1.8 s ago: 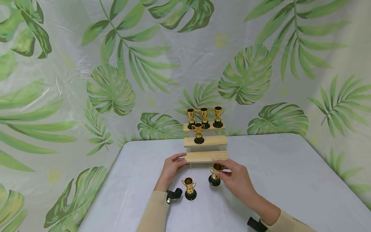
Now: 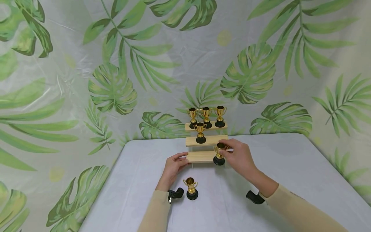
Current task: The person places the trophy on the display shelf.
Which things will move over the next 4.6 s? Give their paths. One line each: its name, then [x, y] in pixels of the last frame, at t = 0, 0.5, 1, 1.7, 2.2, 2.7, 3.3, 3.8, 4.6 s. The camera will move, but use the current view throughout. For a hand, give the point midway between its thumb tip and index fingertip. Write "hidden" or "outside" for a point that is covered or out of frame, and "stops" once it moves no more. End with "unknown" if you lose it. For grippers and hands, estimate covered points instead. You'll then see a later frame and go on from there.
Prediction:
small gold trophy with black base: [220, 155] [220, 151] [220, 148] [220, 142] [219, 139] [218, 136] [217, 134] stops
right hand: [220, 146] [221, 142] [221, 139] [220, 134] [219, 130] [218, 128] [217, 126] [216, 124] [214, 124]

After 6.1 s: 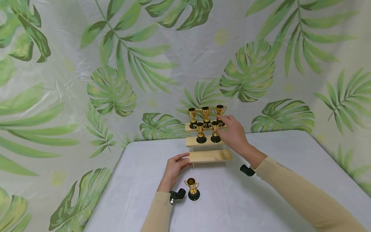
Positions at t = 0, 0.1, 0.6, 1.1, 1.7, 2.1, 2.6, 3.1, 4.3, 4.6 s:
right hand: [218, 123] [218, 123] [218, 126] [218, 132] [219, 137] [219, 141] [217, 147] [211, 156] [200, 174] [197, 178]

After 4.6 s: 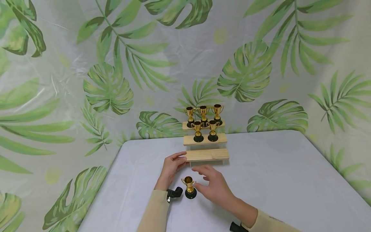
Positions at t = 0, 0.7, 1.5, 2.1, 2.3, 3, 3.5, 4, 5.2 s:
small gold trophy with black base: [190, 188] [190, 188] [189, 188] [189, 187] [189, 187] [192, 182] [194, 180] [198, 174] [203, 161]
right hand: [195, 176] [189, 180] [189, 181] [188, 181] [189, 181] [192, 176] [193, 172] [198, 166] [202, 154]

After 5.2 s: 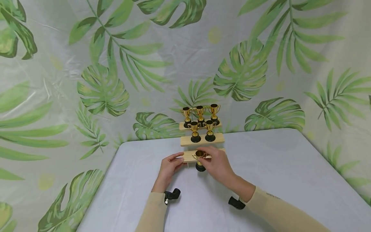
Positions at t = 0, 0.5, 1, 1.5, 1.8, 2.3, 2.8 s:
small gold trophy with black base: [201, 161] [202, 156] [202, 152] stops
right hand: [199, 155] [201, 150] [202, 145] [202, 142] stops

